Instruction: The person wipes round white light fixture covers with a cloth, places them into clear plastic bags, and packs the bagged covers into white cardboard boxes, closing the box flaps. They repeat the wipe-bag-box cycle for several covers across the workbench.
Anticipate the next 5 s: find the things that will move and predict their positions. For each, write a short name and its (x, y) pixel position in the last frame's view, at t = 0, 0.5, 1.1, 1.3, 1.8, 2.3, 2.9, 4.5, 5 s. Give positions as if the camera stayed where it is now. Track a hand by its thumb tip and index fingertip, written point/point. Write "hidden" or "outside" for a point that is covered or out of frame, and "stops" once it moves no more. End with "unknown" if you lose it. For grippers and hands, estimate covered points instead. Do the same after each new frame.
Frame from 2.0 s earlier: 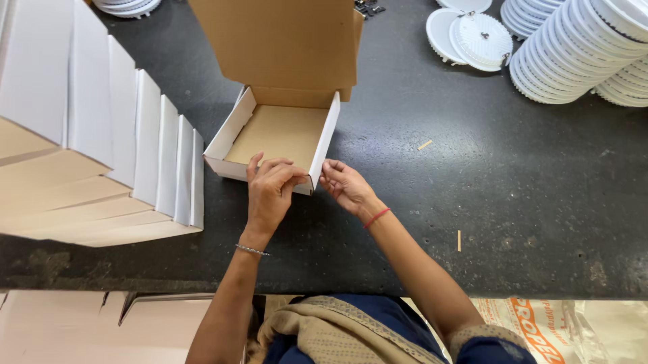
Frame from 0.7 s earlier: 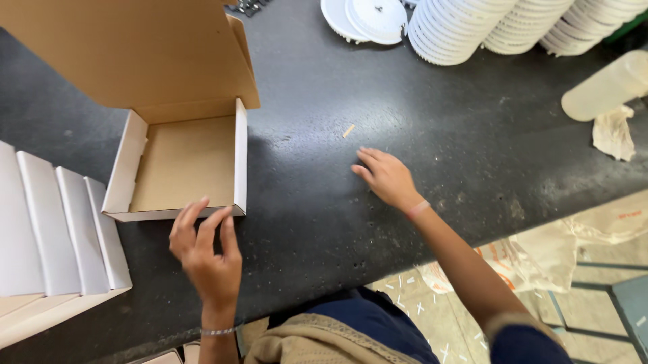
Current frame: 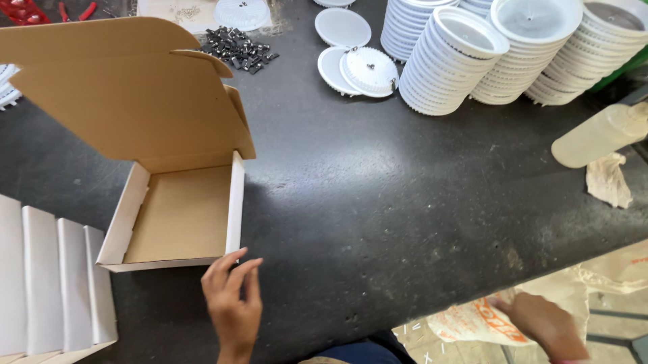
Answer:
larger round white light cover: (343, 70) (343, 70) (343, 70) (343, 70) (338, 88) (358, 212) (361, 210) (396, 201) (396, 201)
round white light cover: (370, 71) (370, 71) (368, 77) (369, 76) (367, 91) (387, 199) (411, 179) (466, 185) (466, 185)
off-white wiping cloth: (609, 181) (609, 181) (609, 181) (609, 181) (609, 181) (609, 181) (609, 181) (647, 101) (618, 113)
translucent plastic bottle: (599, 136) (599, 136) (599, 136) (599, 136) (599, 136) (599, 136) (599, 136) (597, 137) (606, 159)
left hand: (252, 270)/(254, 262) (309, 274)/(306, 265) (299, 296)/(296, 289) (299, 293)/(296, 287) (303, 287)/(300, 280) (345, 240)/(322, 226) (346, 235)/(329, 217) unknown
right hand: (485, 296)/(507, 310) (367, 154)/(369, 135) (343, 96)/(335, 78) (334, 99)/(335, 77) (345, 111)/(335, 94) (393, 242)/(369, 227) (446, 198)/(446, 180) (600, 108)/(608, 101) outside

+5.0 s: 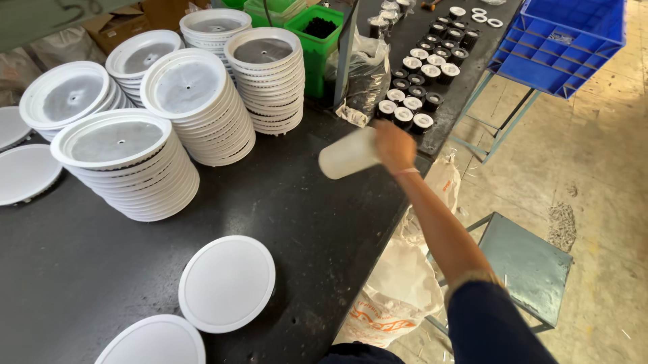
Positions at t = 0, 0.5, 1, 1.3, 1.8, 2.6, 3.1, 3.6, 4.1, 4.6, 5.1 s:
larger round white light cover: (152, 349) (152, 349) (152, 349) outside outside outside outside outside outside outside outside
off-white wiping cloth: (296, 146) (279, 172) (259, 202) outside outside (142, 360) outside outside outside outside outside
translucent plastic bottle: (351, 154) (364, 158) (333, 172) stops
right hand: (377, 138)/(379, 133) (393, 125)/(399, 135) (261, 183)/(270, 186) outside/(138, 360) outside outside/(138, 351) outside outside outside outside/(120, 346) (137, 363)/(125, 339)

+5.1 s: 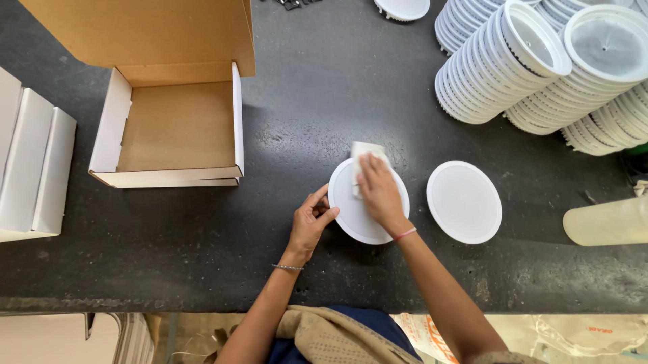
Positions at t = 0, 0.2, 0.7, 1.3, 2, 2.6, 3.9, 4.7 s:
off-white wiping cloth: (367, 159) (365, 160) (357, 161) (383, 166) (346, 161) (367, 159) (393, 215) (465, 213)
left hand: (339, 211)/(334, 185) (338, 210)/(333, 185) (338, 211)/(333, 186) (339, 211)/(333, 186) (338, 211)/(332, 186) (337, 209)/(332, 185) (325, 204)/(322, 186) (410, 212)/(408, 202)
right hand: (361, 176)/(365, 157) (356, 177)/(357, 159) (354, 181)/(356, 160) (375, 176)/(379, 158) (345, 184)/(341, 161) (362, 173)/(364, 152) (394, 236)/(392, 215) (473, 238)/(471, 217)

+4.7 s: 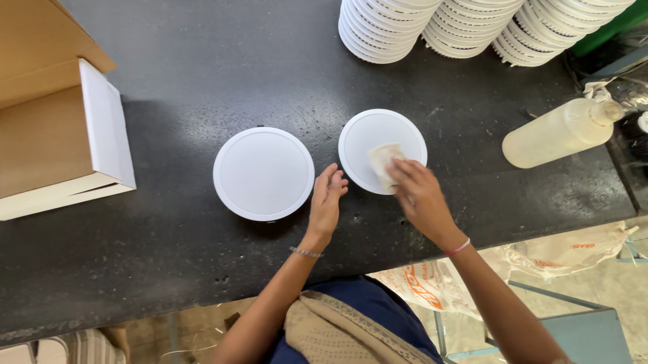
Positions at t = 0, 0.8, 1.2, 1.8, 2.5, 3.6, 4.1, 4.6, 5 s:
round white light cover: (382, 151) (384, 151) (384, 151) (386, 151) (386, 150) (384, 151) (453, 139) stops
off-white wiping cloth: (385, 163) (389, 117) (353, 117) (336, 148) (355, 120) (410, 135) (458, 197) (473, 202) (476, 208)
left hand: (333, 175)/(336, 164) (351, 175)/(342, 156) (349, 175)/(341, 155) (323, 166)/(336, 156) (337, 169)/(335, 156) (342, 168)/(334, 151) (386, 140)/(376, 123) (317, 46)/(307, 32) (282, 7)/outside
right hand: (399, 187)/(390, 166) (379, 136)/(378, 113) (355, 134)/(349, 111) (347, 169)/(337, 146) (358, 145)/(354, 121) (406, 156)/(405, 137) (466, 209)/(468, 187) (471, 218)/(478, 199) (471, 225)/(481, 208)

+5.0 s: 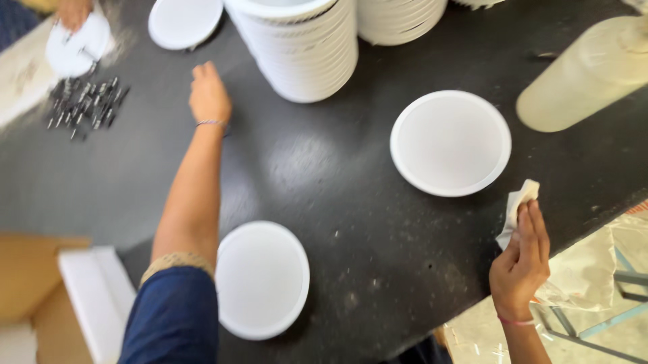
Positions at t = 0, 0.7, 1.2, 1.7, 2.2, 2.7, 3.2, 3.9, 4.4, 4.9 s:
round white light cover: (185, 19) (218, 68) (238, 98) (340, 197) (364, 215) (365, 214) (361, 219) (360, 218) (356, 225) (356, 225)
round white light cover: hidden hidden hidden hidden hidden hidden hidden (172, 143) (172, 143) (204, 102)
off-white wiping cloth: (517, 209) (509, 228) (500, 203) (501, 203) (442, 207) (377, 229) (393, 192) (359, 233) (402, 193) (422, 258)
left hand: (218, 84)/(208, 62) (213, 32)/(203, 15) (259, 109)/(259, 101) (370, 225)/(367, 204) (333, 258)/(311, 242) (326, 244)/(326, 221) (335, 248)/(323, 223) (307, 255)/(322, 225) (318, 232)/(293, 213) (192, 118)/(173, 127)
right hand: (520, 232)/(523, 209) (518, 255)/(529, 220) (500, 233)/(514, 202) (510, 223)/(509, 212) (459, 217)/(443, 196) (385, 257)/(356, 243) (383, 226)/(365, 201) (361, 263)/(340, 237) (392, 226)/(381, 198) (442, 264)/(413, 257)

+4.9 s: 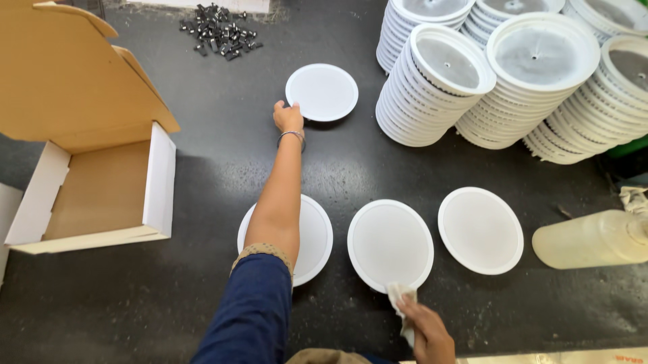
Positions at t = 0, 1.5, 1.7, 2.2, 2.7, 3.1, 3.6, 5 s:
round white light cover: (322, 92) (311, 156) (313, 156) (311, 157) (327, 156) stops
off-white wiping cloth: (403, 306) (336, 161) (285, 160) (351, 150) (456, 182) (527, 228) stops
left hand: (296, 95)/(276, 91) (275, 157)/(284, 148) (257, 149)/(281, 151) (283, 164)/(283, 147) (280, 163)/(287, 154) (243, 183)/(247, 171) outside outside
right hand: (420, 318)/(402, 299) (327, 177)/(316, 155) (290, 182)/(276, 163) (354, 167)/(348, 150) (467, 204)/(461, 181) (589, 265)/(595, 250) outside outside

